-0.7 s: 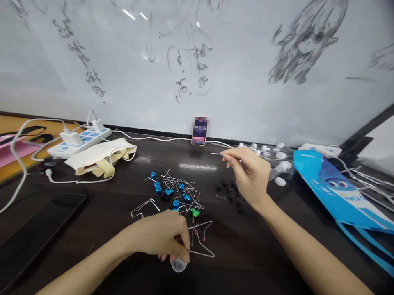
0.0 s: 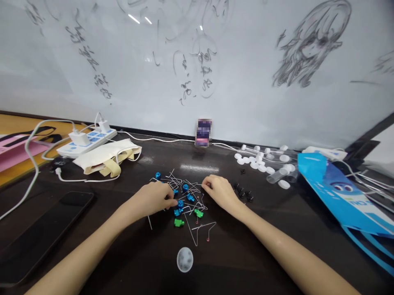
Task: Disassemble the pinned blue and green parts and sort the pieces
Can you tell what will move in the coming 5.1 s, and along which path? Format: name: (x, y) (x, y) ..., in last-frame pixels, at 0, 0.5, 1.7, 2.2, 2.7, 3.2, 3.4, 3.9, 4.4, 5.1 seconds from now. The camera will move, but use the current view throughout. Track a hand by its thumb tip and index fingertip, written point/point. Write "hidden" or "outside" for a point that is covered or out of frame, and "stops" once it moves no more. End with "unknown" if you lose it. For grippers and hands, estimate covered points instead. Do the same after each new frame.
blue plastic part: (185, 188) (185, 188) (215, 184) (213, 185) (213, 185) (213, 185) (213, 185) (213, 185) (213, 185) hidden
blue plastic part: (190, 197) (190, 197) (190, 197) (190, 197) (190, 197) (190, 197) (190, 197) (190, 197) (203, 171) hidden
blue plastic part: (175, 192) (175, 192) (175, 192) (175, 192) (175, 192) (175, 192) (175, 192) (175, 192) (176, 187) (177, 180)
left hand: (180, 202)/(168, 209) (178, 184)/(180, 181) (217, 190)/(217, 184) (232, 173)/(235, 177) (234, 173)/(239, 175) unknown
right hand: (205, 184)/(204, 189) (202, 191)/(201, 192) (242, 169)/(239, 168) (250, 175)/(236, 177) (260, 181)/(247, 174) (263, 181)/(250, 172) (262, 183)/(257, 174) (191, 200)/(195, 197) (204, 175)/(203, 175) (205, 181)/(209, 176)

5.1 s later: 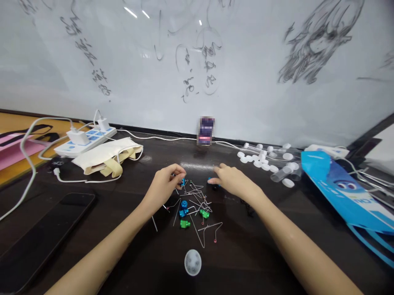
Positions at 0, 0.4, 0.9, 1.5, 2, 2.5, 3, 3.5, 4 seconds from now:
blue plastic part: (183, 181) (209, 180) (226, 181) (225, 179) (224, 179) hidden hidden hidden hidden
blue plastic part: (167, 188) (167, 188) (167, 188) (167, 188) (167, 188) (167, 188) (167, 188) (170, 189) (189, 175)
left hand: (186, 175)/(186, 177) (209, 175)/(213, 176) (221, 180)/(224, 179) (220, 187)/(223, 183) (215, 185)/(222, 182) (206, 173)/(207, 165) (163, 179)/(169, 176) (170, 189)/(173, 190) (193, 177)/(195, 176)
right hand: (210, 181)/(214, 175) (215, 183)/(209, 177) (229, 191)/(221, 180) (232, 189)/(223, 180) (232, 182)/(219, 168) (227, 182)/(218, 175) (224, 179)/(222, 178) (230, 176)/(226, 170) (232, 185)/(222, 177)

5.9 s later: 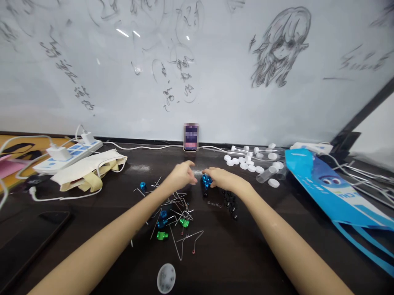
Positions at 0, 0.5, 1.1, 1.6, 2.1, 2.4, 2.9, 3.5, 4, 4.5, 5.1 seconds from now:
blue plastic part: (142, 185) (143, 183) (201, 175) (208, 181) hidden hidden hidden hidden hidden hidden hidden
blue plastic part: (163, 214) (163, 214) (163, 214) (163, 214) (163, 214) (163, 216) (163, 202) (177, 184) (206, 179) hidden hidden
left hand: (194, 182)/(196, 169) (141, 187)/(145, 184) (204, 184)/(200, 174) (181, 187)/(180, 186) (155, 212)/(165, 210) (158, 219)/(165, 216) (163, 204)/(168, 205) (184, 189)/(174, 180) (201, 180)/(201, 177) (195, 180)/(197, 173) (169, 222)/(167, 222)
right hand: (213, 186)/(203, 176) (216, 184)/(205, 163) (203, 187)/(200, 178) (219, 188)/(218, 188) (211, 188)/(216, 186) (213, 187)/(217, 187) (212, 187)/(216, 186) (181, 194)/(175, 187) (219, 185)/(217, 187) (214, 184)/(209, 185) (218, 188)/(215, 192)

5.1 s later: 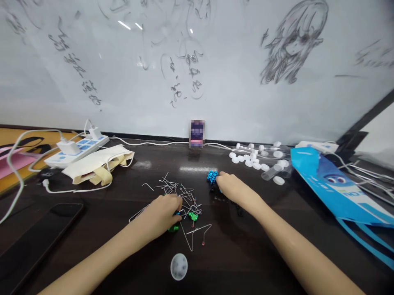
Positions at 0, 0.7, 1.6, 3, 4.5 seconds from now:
green plastic part: (193, 216) (193, 216) (193, 216) (188, 211) (201, 205)
blue plastic part: (177, 215) (196, 192) (213, 180) (211, 180) hidden
left hand: (179, 215)/(177, 215) (199, 194)/(199, 193) (215, 195)/(210, 179) (161, 190)/(162, 189) (197, 193)/(204, 192)
right hand: (226, 184)/(222, 188) (222, 181)/(220, 180) (222, 190)/(221, 179) (191, 214)/(188, 212) (201, 205)/(198, 200)

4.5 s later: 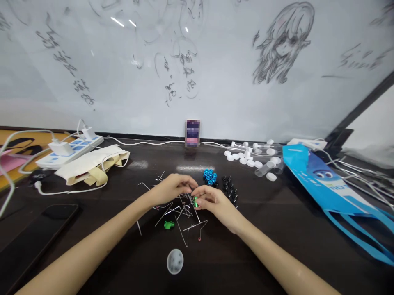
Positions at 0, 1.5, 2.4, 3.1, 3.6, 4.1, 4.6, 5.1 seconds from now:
green plastic part: (196, 202) (214, 189) stops
bent metal pin with pink tip: hidden (137, 199) (149, 196) (161, 195) (181, 197) (176, 192) (174, 197) (179, 188)
bent metal pin: hidden hidden hidden hidden hidden (161, 202) (162, 209) (163, 214)
left hand: (192, 190)/(198, 189) (143, 191)/(140, 191) (154, 181)/(154, 176) (163, 182)/(161, 179) (169, 195)/(179, 192) (167, 189)/(170, 195) (170, 193)/(169, 200) (172, 195)/(170, 201)
right hand: (196, 201)/(193, 197) (168, 230)/(170, 226) (196, 199)/(195, 199) (187, 206)/(187, 211) (186, 201)/(186, 199) (177, 194)/(177, 190) (177, 205)/(177, 203) (181, 184)/(182, 190)

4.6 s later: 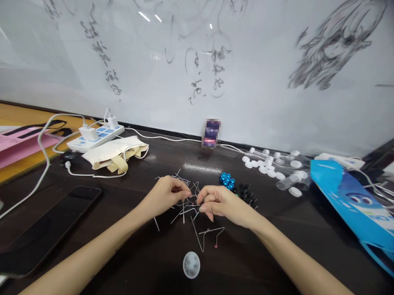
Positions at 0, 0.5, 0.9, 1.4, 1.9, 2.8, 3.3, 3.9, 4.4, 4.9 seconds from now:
bent metal pin with pink tip: (197, 199) (203, 191) (199, 196) (203, 207) (202, 192) (204, 192) hidden hidden hidden hidden
bent metal pin: (183, 210) (186, 215) (189, 217) (198, 213) (199, 198) (201, 199) hidden hidden hidden hidden
left hand: (192, 194)/(191, 201) (195, 197)/(192, 203) (194, 198)/(195, 203) (196, 195)/(199, 194) (181, 199)/(180, 201) (194, 187)/(193, 194) (194, 186)/(193, 190) (201, 196)/(197, 195) (175, 178)/(179, 181) (180, 188)/(178, 190)
right hand: (200, 208)/(199, 206) (206, 187)/(206, 193) (201, 193)/(201, 197) (198, 196)/(197, 203) (205, 188)/(203, 194) (206, 189)/(208, 199) (199, 208)/(194, 212) (198, 206)/(190, 201) (208, 191)/(202, 195) (211, 189)/(205, 189)

